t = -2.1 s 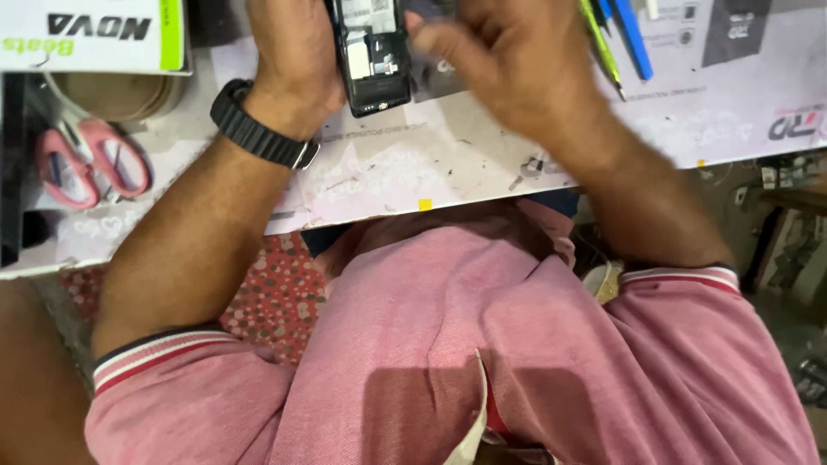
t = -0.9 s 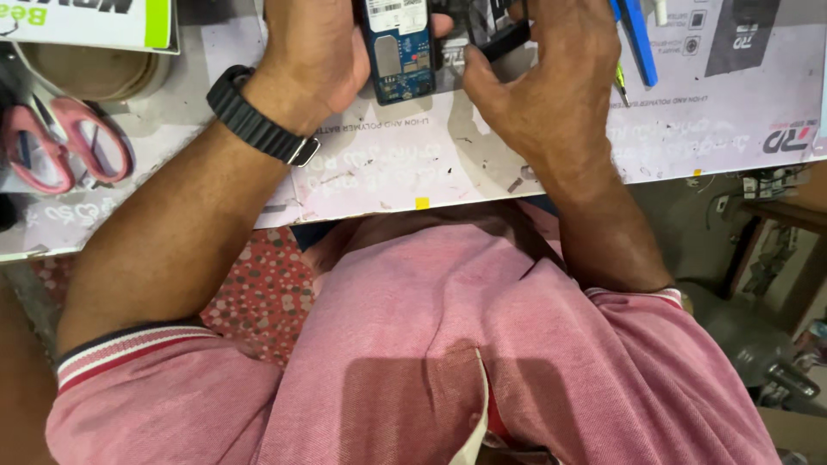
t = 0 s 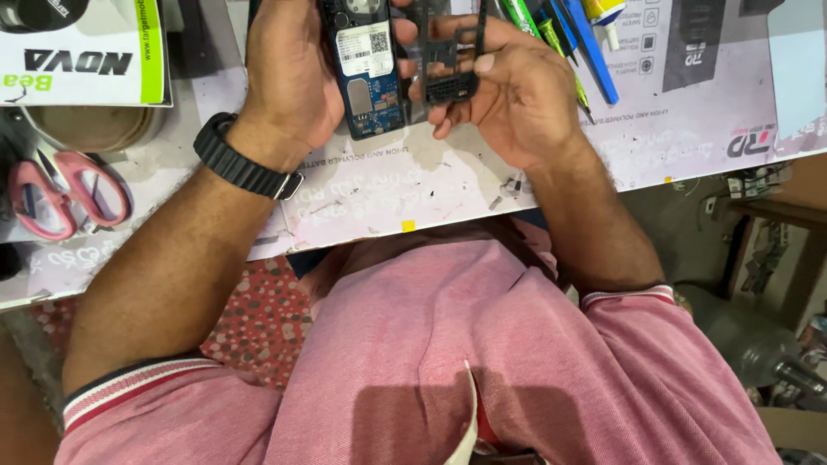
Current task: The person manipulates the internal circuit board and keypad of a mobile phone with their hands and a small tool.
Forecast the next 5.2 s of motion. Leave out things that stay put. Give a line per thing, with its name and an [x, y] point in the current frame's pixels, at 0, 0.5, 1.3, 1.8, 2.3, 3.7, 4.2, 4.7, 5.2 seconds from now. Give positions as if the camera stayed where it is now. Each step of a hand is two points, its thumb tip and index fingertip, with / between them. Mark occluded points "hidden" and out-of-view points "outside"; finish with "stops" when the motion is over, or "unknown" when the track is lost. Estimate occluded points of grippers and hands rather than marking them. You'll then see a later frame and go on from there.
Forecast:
blue phone circuit board with screen: [364, 53] [358, 50] [356, 52] [358, 51] [360, 55] [363, 83] [360, 63] stops
black plastic inner phone frame: [451, 36] [441, 32] [456, 28] [458, 28] [434, 30] [403, 82] [438, 89] [437, 63] [458, 39]
black phone front housing with keypad: [364, 57] [358, 54] [356, 55] [358, 55] [360, 59] [363, 83] [360, 63] stops
left hand: outside outside outside outside outside [375, 3]/outside [372, 4]/outside outside outside
right hand: [487, 60]/[435, 27] [471, 42]/[447, 50] [438, 64]/[475, 5] [436, 62]/outside [429, 71]/outside [399, 128]/[415, 74] [497, 92]/[405, 48] [459, 99]/[436, 9] [445, 56]/[470, 10]

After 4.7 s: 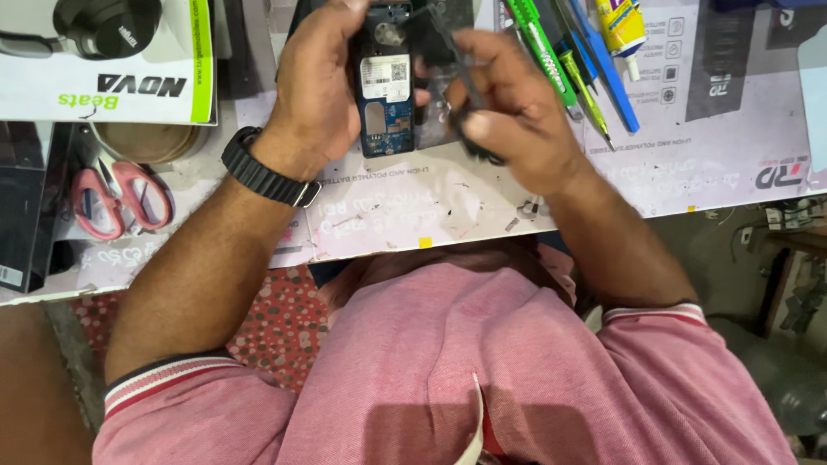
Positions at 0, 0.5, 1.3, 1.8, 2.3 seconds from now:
blue phone circuit board with screen: [385, 81] [389, 84] [395, 84] [408, 77] [396, 72]
black plastic inner phone frame: [455, 84] [475, 64] hidden hidden hidden
black phone front housing with keypad: [385, 83] [389, 86] [395, 86] [408, 79] [395, 74]
left hand: [356, 0]/[402, 4] outside/[408, 19] [356, 13]/[404, 38] unknown
right hand: [474, 116]/[457, 37] [463, 79]/[487, 38] [429, 79]/[447, 58] [442, 95]/[466, 102] [464, 82]/[481, 93]

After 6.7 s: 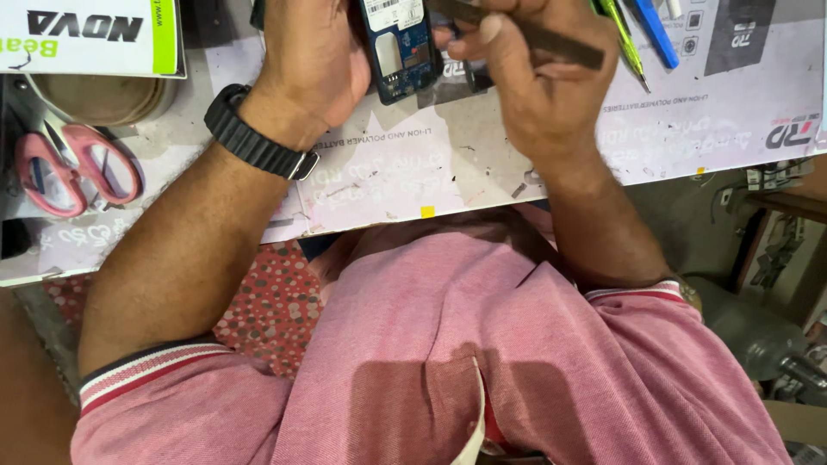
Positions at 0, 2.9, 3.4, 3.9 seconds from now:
blue phone circuit board with screen: [394, 18] [376, 38] stops
black phone front housing with keypad: [394, 23] [376, 41] stops
flat metal pry tool: [517, 31] hidden [549, 57] [523, 59]
left hand: outside outside outside/[391, 1] outside/[400, 9]

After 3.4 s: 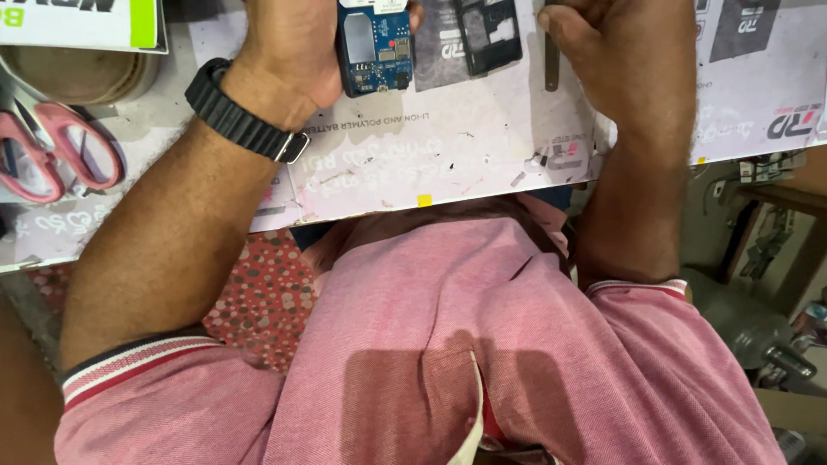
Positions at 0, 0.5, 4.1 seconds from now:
blue phone circuit board with screen: [373, 15] [375, 13] outside
black phone front housing with keypad: [373, 19] [373, 19] [352, 2]
flat metal pry tool: [552, 36] [531, 35] hidden
right hand: [549, 9]/[567, 32] [502, 16]/[510, 11] [397, 29]/outside

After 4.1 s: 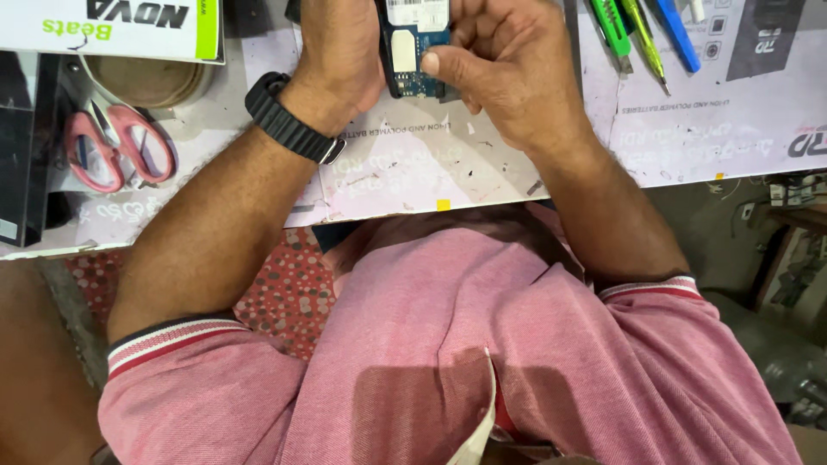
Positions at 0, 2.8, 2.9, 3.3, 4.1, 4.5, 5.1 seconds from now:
blue phone circuit board with screen: [419, 19] [450, 53] [447, 54] [448, 62] [468, 37] [464, 32] [468, 25]
black phone front housing with keypad: [388, 32] hidden hidden hidden outside stops
right hand: [426, 55]/[435, 30] [494, 30]/[512, 48] [498, 30]/[515, 49] [500, 37]/[519, 59] [465, 73]/[484, 30] [490, 47]/[515, 16] [497, 43]/outside

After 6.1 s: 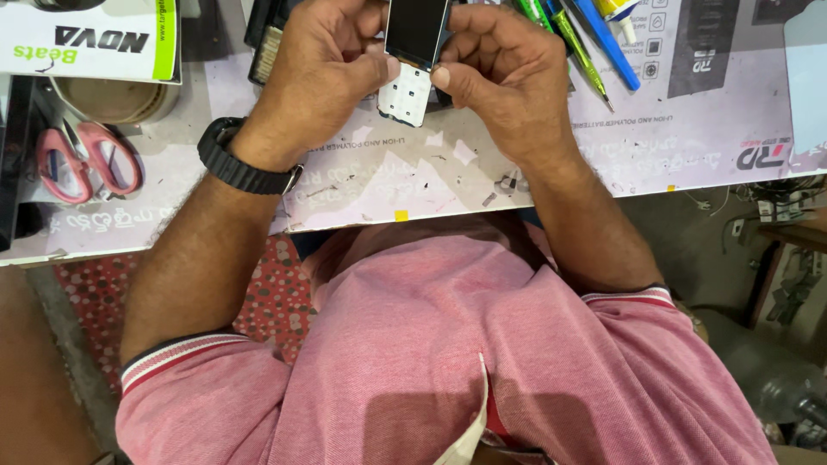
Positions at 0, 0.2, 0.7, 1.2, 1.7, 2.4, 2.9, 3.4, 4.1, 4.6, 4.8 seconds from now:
blue phone circuit board with screen: [412, 53] [413, 56] [412, 62] [410, 70] [396, 76] [400, 85] [405, 86] [413, 83] [410, 90] [406, 82] [403, 88]
left hand: [391, 67]/[412, 21] [396, 65]/[413, 36] [430, 86]/[430, 27] [412, 90]/[435, 34] [372, 64]/[426, 63] [383, 75]/[435, 65] [417, 87]/[440, 78] [429, 105]/[442, 90] [428, 97]/[445, 87] [441, 104]/[427, 42] [440, 121]/[421, 35]
right hand: [436, 70]/[438, 23] [434, 73]/[439, 28] [434, 76]/[439, 30] [438, 81]/[439, 42] [436, 68]/[450, 33] [447, 71]/[446, 48] [449, 78]/[450, 55] [449, 85]/[451, 65] [462, 70]/[463, 50] [460, 63]/[458, 49] [452, 74]/[455, 55]

